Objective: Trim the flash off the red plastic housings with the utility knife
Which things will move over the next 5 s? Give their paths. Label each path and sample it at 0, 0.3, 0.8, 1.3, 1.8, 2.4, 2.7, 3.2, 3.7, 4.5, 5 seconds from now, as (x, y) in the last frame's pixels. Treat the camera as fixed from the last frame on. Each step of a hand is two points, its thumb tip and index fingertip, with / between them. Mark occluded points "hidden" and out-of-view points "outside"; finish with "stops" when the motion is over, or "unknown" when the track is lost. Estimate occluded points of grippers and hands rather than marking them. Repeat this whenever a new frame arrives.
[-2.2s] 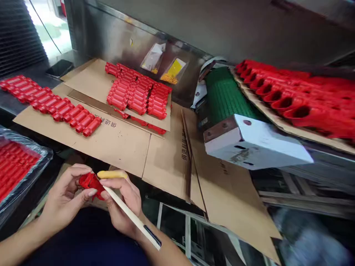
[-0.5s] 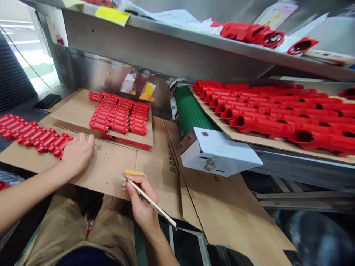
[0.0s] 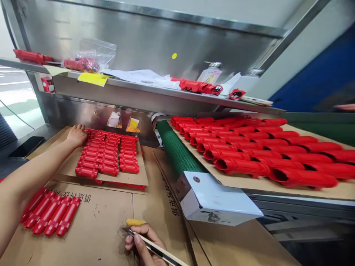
utility knife with cream handle: (157, 250) (159, 252) outside outside outside outside outside outside outside outside outside
red plastic housing: (81, 131) (60, 148) outside outside outside outside outside outside outside outside outside
left hand: (93, 135)/(91, 130) (67, 152)/(67, 151) outside outside outside outside outside outside outside outside outside
right hand: (136, 233)/(131, 233) (137, 232)/(130, 239) outside outside outside outside outside outside outside outside outside

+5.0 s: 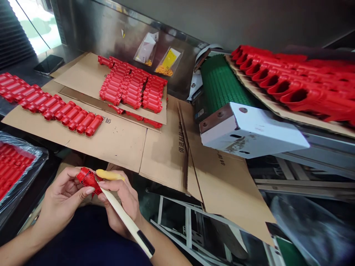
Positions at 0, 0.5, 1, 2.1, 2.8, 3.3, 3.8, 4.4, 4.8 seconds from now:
utility knife with cream handle: (127, 220) (141, 179) (134, 217) (136, 211) (135, 188) (136, 204) (134, 223) (138, 204) (138, 214)
red plastic housing: (90, 181) (89, 190) (77, 182) (78, 184) (88, 183) (84, 179) stops
left hand: (94, 184)/(88, 179) (89, 176)/(96, 167) (88, 181)/(82, 174) (88, 184)/(84, 177) (89, 177)/(90, 161) (87, 178)/(82, 158) (84, 176)/(82, 156) (88, 179)/(83, 158) (88, 179)/(81, 160)
right hand: (100, 193)/(97, 187) (112, 174)/(110, 173) (106, 194)/(100, 184) (104, 199)/(101, 190) (108, 182)/(106, 176) (107, 189)/(103, 182) (103, 204)/(97, 194) (107, 195)/(104, 186) (132, 228)/(120, 221)

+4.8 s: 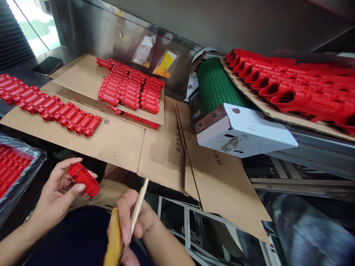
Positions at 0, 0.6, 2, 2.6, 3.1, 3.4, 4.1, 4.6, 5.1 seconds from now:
utility knife with cream handle: (136, 213) (125, 211) (136, 202) (138, 201) (135, 206) (116, 230) (137, 180) (128, 176) (138, 183)
red plastic housing: (84, 180) (90, 185) (91, 193) (87, 187) (90, 192) (84, 182) (88, 183) (83, 194) (92, 178)
left hand: (87, 179)/(80, 161) (90, 182)/(86, 171) (91, 186)/(91, 173) (88, 184)/(86, 170) (92, 187)/(89, 173) (94, 187)/(84, 176) (83, 177)/(85, 166) (89, 171)/(98, 173) (83, 180)/(84, 169)
right hand: (130, 226)/(118, 220) (98, 192)/(92, 182) (105, 187)/(101, 183) (108, 189)/(103, 186) (103, 190)/(99, 183) (98, 194)/(89, 188) (130, 187)/(122, 186) (103, 178)/(102, 181) (109, 180)/(110, 185)

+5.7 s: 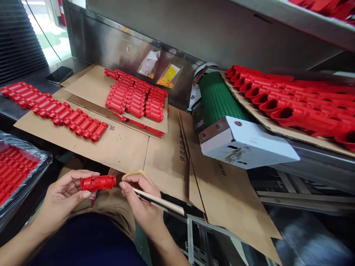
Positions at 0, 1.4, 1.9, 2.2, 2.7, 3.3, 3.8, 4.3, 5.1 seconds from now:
utility knife with cream handle: (155, 199) (127, 232) (160, 211) (159, 191) (165, 169) (167, 165) (137, 204) (124, 224) (135, 236)
red plastic housing: (98, 183) (92, 179) (98, 173) (109, 131) (108, 136) stops
red plastic housing: (111, 73) (111, 73) (111, 73) (111, 73) (113, 68) (94, 101) (101, 189) (90, 186) (92, 185)
left hand: (94, 188)/(91, 177) (94, 176)/(91, 162) (104, 167)/(102, 152) (114, 137)/(116, 132) (113, 78)/(110, 72) (93, 106)/(93, 105) (90, 185)/(86, 183) (94, 179)/(89, 162) (92, 181)/(93, 166)
right hand: (119, 183)/(118, 184) (98, 208)/(90, 200) (139, 177)/(139, 170) (142, 165)/(141, 159) (149, 154)/(144, 154) (151, 150)/(144, 154) (109, 190)/(112, 197) (93, 215)/(94, 209) (105, 217)/(99, 210)

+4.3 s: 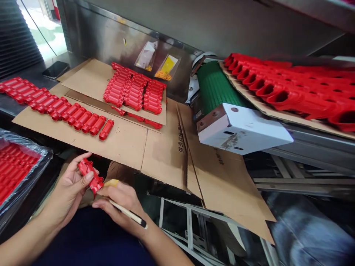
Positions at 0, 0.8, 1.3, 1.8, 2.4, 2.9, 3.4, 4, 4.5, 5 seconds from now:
utility knife with cream handle: (125, 211) (136, 220) (139, 219) (137, 219) (128, 214) (131, 216) (152, 186) (141, 208) (137, 211) (139, 208)
red plastic housing: (91, 176) (94, 174) (93, 173) (94, 175) (97, 177) (98, 178) (96, 188) (89, 174) stops
left hand: (94, 170)/(90, 155) (93, 171)/(93, 159) (91, 169)/(93, 159) (92, 169)/(94, 161) (99, 182)/(94, 178) (99, 182)/(95, 178) (94, 176)/(99, 167) (91, 176)/(92, 171) (92, 179)/(92, 171) (89, 179)/(88, 170)
right hand: (95, 203)/(96, 199) (107, 204)/(101, 198) (106, 204)/(101, 199) (116, 191)/(113, 185) (105, 191)/(100, 184) (107, 194)/(103, 186) (122, 172)/(117, 172) (111, 191)/(106, 182) (108, 193)/(103, 185) (110, 194)/(107, 187)

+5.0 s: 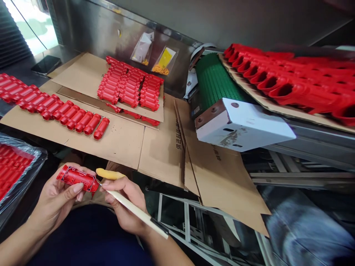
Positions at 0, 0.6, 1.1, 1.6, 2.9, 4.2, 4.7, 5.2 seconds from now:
utility knife with cream handle: (135, 210) (134, 191) (130, 179) (130, 205) (140, 198) (139, 198) (137, 184) (142, 222)
red plastic housing: (79, 179) (88, 178) (88, 180) (92, 183) (95, 190) (93, 189) (93, 188) (93, 174)
left hand: (82, 181)/(82, 171) (87, 176)/(87, 160) (89, 178)/(88, 158) (92, 180)/(86, 166) (93, 185)/(93, 169) (92, 183)/(89, 168) (88, 176)/(92, 163) (90, 168)/(92, 157)
right hand: (104, 196)/(101, 190) (104, 183)/(102, 179) (109, 168)/(106, 165) (102, 189)/(98, 179) (107, 185)/(102, 180) (110, 190)/(105, 178) (138, 192)/(128, 195) (109, 208)/(105, 197)

